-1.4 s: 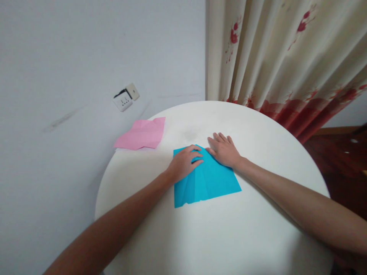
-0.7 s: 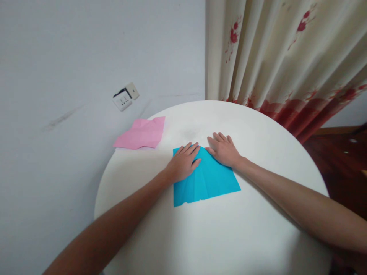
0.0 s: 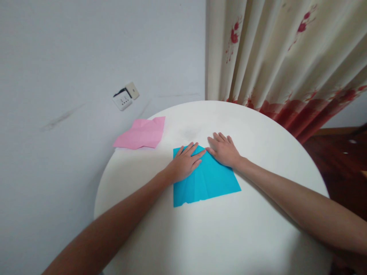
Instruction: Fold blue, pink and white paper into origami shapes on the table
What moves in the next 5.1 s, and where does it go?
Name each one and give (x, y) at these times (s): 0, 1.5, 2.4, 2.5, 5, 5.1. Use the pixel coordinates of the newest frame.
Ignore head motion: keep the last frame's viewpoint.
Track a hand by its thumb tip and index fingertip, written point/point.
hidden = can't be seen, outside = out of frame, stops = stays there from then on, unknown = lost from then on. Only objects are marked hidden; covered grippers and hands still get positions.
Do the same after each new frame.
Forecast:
left hand: (201, 161)/(206, 151) (190, 166)/(203, 167) (193, 160)/(203, 155) (192, 160)/(203, 153) (197, 157)/(200, 155) (195, 154)/(199, 153)
right hand: (207, 148)/(209, 138) (207, 148)/(209, 139) (208, 148)/(208, 139) (207, 148)/(208, 139) (202, 151)/(203, 162) (201, 152)/(204, 164)

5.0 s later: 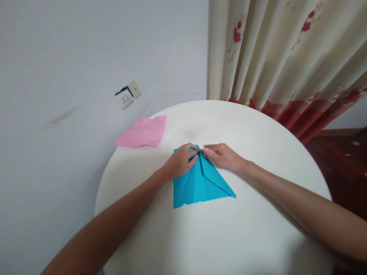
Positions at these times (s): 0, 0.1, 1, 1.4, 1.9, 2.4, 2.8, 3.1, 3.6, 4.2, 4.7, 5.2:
left hand: (198, 156)/(202, 155) (196, 153)/(200, 153) (199, 161)/(203, 150) (202, 163)/(203, 149) (204, 166)/(202, 149) (204, 169)/(203, 149) (205, 170)/(201, 146) stops
right hand: (203, 150)/(204, 162) (203, 152)/(206, 164) (204, 166)/(202, 144) (207, 172)/(202, 144) (226, 191)/(206, 154) (207, 165)/(206, 141) (203, 161)/(199, 147) unknown

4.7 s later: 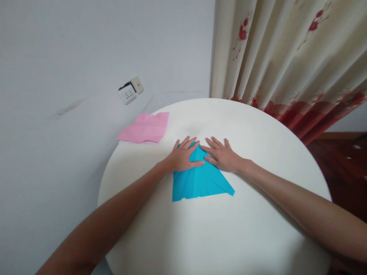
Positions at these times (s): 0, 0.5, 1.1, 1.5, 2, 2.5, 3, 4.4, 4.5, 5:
left hand: (204, 164)/(201, 142) (205, 167)/(200, 142) (206, 173)/(202, 144) unknown

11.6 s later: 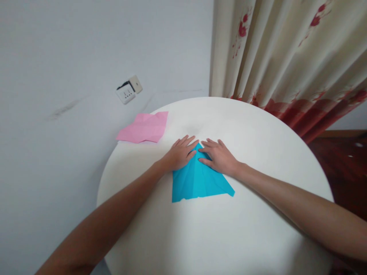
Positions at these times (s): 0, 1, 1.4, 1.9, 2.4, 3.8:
left hand: (195, 152)/(199, 142) (193, 162)/(198, 147) (193, 155)/(196, 149) (191, 148)/(193, 150) (195, 153)/(195, 151) (199, 167)/(201, 145)

